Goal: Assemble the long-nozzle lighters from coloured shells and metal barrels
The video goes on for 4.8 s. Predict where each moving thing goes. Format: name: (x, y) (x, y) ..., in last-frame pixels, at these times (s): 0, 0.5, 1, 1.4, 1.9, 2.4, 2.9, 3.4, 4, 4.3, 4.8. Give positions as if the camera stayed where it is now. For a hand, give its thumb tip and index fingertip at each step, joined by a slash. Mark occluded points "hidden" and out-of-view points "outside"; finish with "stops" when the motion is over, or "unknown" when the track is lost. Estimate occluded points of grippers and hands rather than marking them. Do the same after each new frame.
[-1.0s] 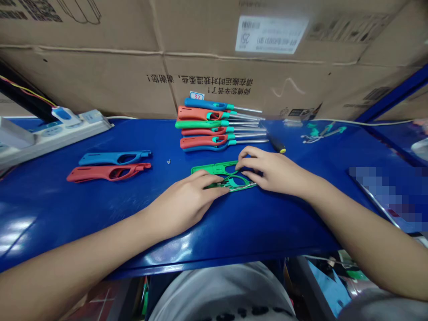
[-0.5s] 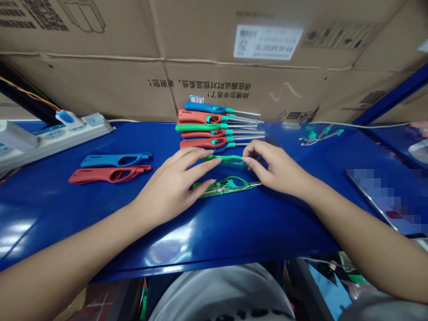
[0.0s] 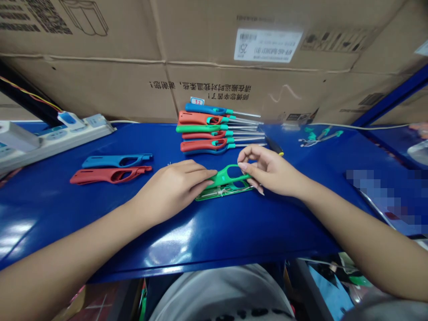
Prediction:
green lighter shell cover: (221, 177) (222, 177) (223, 188) (222, 189) (223, 189) (223, 189) (222, 183) (221, 176) (222, 187) (220, 189) (221, 182)
green lighter body with metal barrel: (224, 190) (224, 190) (223, 195) (223, 196) (223, 196) (223, 194) (222, 187) (221, 179) (222, 191) (220, 192) (224, 185)
left hand: (213, 185)/(219, 175) (213, 191)/(214, 176) (212, 201)/(211, 193) (212, 201)/(212, 192) (214, 201)/(213, 192) (210, 199)/(212, 192) (219, 192)/(219, 189) (214, 184)/(212, 182) (216, 196)/(220, 181) (221, 200)/(217, 192) (220, 192)/(220, 185)
right hand: (238, 165)/(240, 164) (235, 182)/(228, 163) (235, 199)/(229, 183) (235, 200)/(229, 183) (235, 203)/(229, 183) (236, 196)/(227, 183) (236, 189)/(234, 187) (240, 182)/(242, 178) (242, 174)/(260, 186) (241, 188)/(238, 185) (235, 183)/(235, 182)

